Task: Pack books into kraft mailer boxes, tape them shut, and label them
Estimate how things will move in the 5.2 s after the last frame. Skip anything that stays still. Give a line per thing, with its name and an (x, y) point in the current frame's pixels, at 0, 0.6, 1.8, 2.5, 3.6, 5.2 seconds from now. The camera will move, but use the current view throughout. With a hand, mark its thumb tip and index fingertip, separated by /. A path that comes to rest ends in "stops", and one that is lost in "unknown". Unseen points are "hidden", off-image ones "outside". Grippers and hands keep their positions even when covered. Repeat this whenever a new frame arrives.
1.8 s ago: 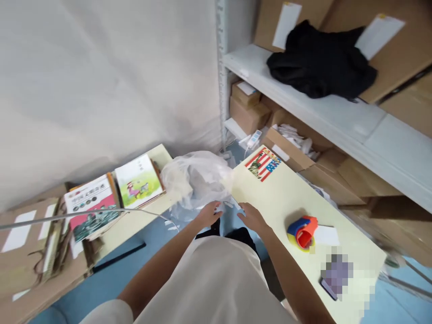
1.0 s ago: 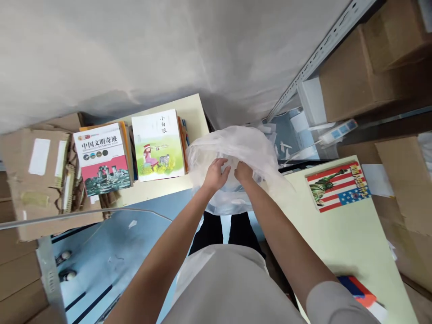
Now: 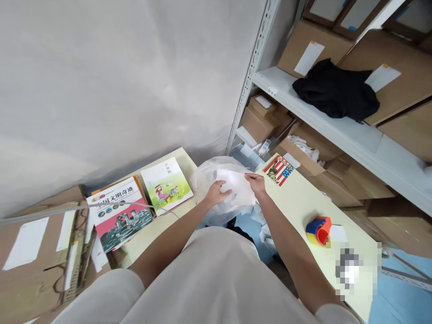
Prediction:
book with American flag cover: (278, 169) (278, 169) (278, 169) (278, 169) (280, 170) (292, 213)
white foam wrap sheet: (233, 183) (241, 183) (292, 194) (290, 202) (277, 200) (267, 196)
left hand: (230, 194)/(228, 185) (227, 195)/(223, 185) (302, 186)/(299, 175) (279, 168)/(277, 162) unknown
right hand: (244, 177)/(243, 177) (263, 163)/(264, 169) (311, 196)/(308, 190) (322, 218)/(314, 214) (280, 180)/(281, 177) (297, 229)/(298, 227)

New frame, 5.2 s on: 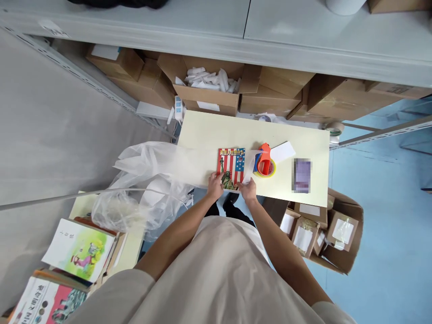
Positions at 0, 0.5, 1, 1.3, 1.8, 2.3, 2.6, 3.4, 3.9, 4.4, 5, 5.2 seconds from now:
book with American flag cover: (231, 168) (240, 163) (220, 161) (222, 162) (244, 164) (219, 160) (220, 160) (214, 153) (209, 147) (195, 125) (196, 129) (196, 129)
white foam wrap sheet: (203, 167) (205, 162) (201, 160) (204, 161) (218, 163) (212, 160) (216, 161) (214, 157) (209, 150) (196, 128) (196, 131) (196, 131)
left hand: (222, 186)/(224, 174) (237, 171)/(239, 164) (199, 153)/(201, 154) (216, 169)/(215, 168) (236, 174)/(238, 172) (207, 155)/(210, 160) (213, 169)/(211, 165) (203, 151)/(208, 155) (202, 157)/(199, 155) (188, 137)/(187, 135) (191, 180)/(193, 174) (183, 209)/(184, 204)
right hand: (239, 182)/(242, 177) (236, 183)/(242, 175) (219, 171)/(220, 166) (227, 173)/(234, 168) (245, 178)/(250, 171) (205, 174)/(213, 164) (224, 174)/(233, 168) (211, 168)/(218, 159) (213, 167)/(220, 160) (205, 145)/(209, 139) (212, 178)/(213, 174) (209, 188)/(210, 186)

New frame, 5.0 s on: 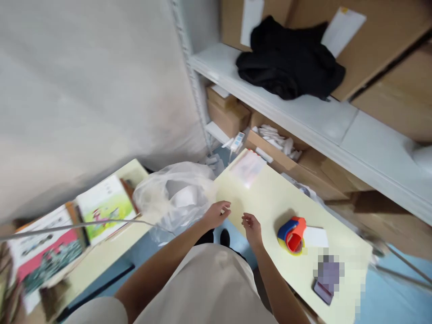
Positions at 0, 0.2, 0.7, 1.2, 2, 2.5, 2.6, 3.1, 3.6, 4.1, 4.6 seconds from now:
kraft mailer box with white label: hidden outside outside outside outside outside outside outside (210, 255) (269, 235) (266, 213)
left hand: (230, 211)/(232, 206) (211, 234)/(212, 229) (83, 319)/(90, 307) outside outside outside outside outside (166, 232)/(165, 213) (245, 200)/(235, 193) (244, 194)/(248, 187)
right hand: (244, 219)/(244, 215) (238, 227)/(238, 225) (122, 288)/(125, 285) outside outside outside outside (19, 294)/(50, 251) (263, 262)/(271, 254) (304, 266)/(309, 264) (292, 240)/(295, 233)

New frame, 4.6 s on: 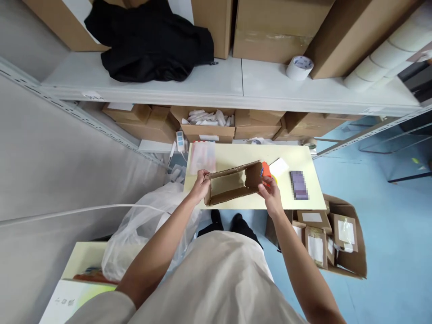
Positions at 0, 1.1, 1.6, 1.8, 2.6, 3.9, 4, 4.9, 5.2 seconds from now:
orange and blue tape dispenser: (267, 173) (267, 173) (267, 173) (267, 173) (267, 173) (251, 171) (252, 172) (254, 176) (248, 179)
left hand: (209, 183)/(209, 175) (213, 188)/(214, 179) (212, 182)/(199, 165) (213, 183)/(213, 169) (232, 196)/(232, 172) (225, 167)/(225, 162) (230, 167)/(232, 163) (208, 176)/(203, 176) (206, 183)/(202, 184)
right hand: (260, 186)/(261, 179) (256, 189)/(250, 182) (255, 183)/(256, 161) (256, 187)/(252, 173) (272, 180)/(268, 179) (256, 163)/(264, 172) (257, 164)/(265, 172) (257, 169)/(269, 177) (250, 171)/(262, 179)

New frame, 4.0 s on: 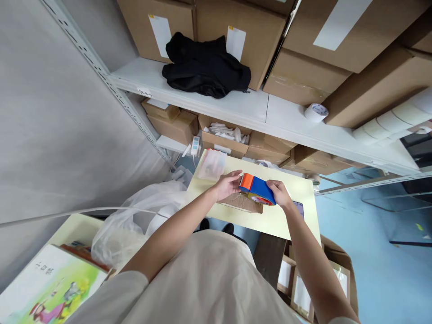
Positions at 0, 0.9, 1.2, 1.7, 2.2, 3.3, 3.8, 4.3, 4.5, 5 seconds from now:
kraft mailer box with white label: (242, 201) (242, 201) (242, 201) (240, 198) (239, 192) (231, 196) (236, 192) (234, 193) (239, 193) (238, 193)
orange and blue tape dispenser: (258, 188) (259, 191) (253, 193) (253, 193) (280, 197) (274, 200) (273, 202) stops
left hand: (242, 177)/(243, 174) (219, 180)/(214, 180) (213, 187)/(209, 188) (228, 203)/(223, 182) (224, 204)/(234, 177) (254, 210)/(257, 200) (248, 195)/(253, 182) (218, 198)/(217, 187) (219, 187)/(220, 181) (219, 206)/(217, 189)
right hand: (266, 181)/(271, 191) (265, 185)/(275, 196) (258, 186)/(267, 196) (260, 187)/(269, 198) (284, 191)/(293, 200) (271, 200)/(278, 205) (272, 212)/(273, 210) (249, 216)/(258, 195) (254, 200)/(259, 192) (248, 209)/(257, 203)

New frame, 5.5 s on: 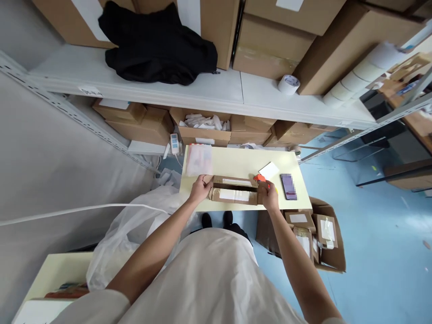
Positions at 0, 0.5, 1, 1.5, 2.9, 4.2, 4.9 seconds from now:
book with American flag cover: (199, 160) (199, 160) (199, 160) (199, 160) (193, 156) (236, 174) (235, 170)
white foam wrap sheet: (199, 162) (199, 162) (199, 162) (199, 162) (192, 158) (236, 175) (235, 170)
kraft mailer box with white label: (235, 191) (234, 192) (236, 190) (234, 180) (232, 171) (233, 177) (231, 177)
left hand: (210, 184)/(207, 178) (223, 192)/(222, 196) (224, 201)/(216, 180) (224, 197)/(215, 176) (181, 169)/(179, 164) (221, 170)/(226, 167) (212, 183)/(199, 162)
right hand: (265, 189)/(266, 181) (248, 200)/(245, 193) (247, 210)/(245, 202) (252, 185)/(255, 171) (247, 192)/(253, 166) (247, 192)/(250, 169) (254, 186)/(267, 169)

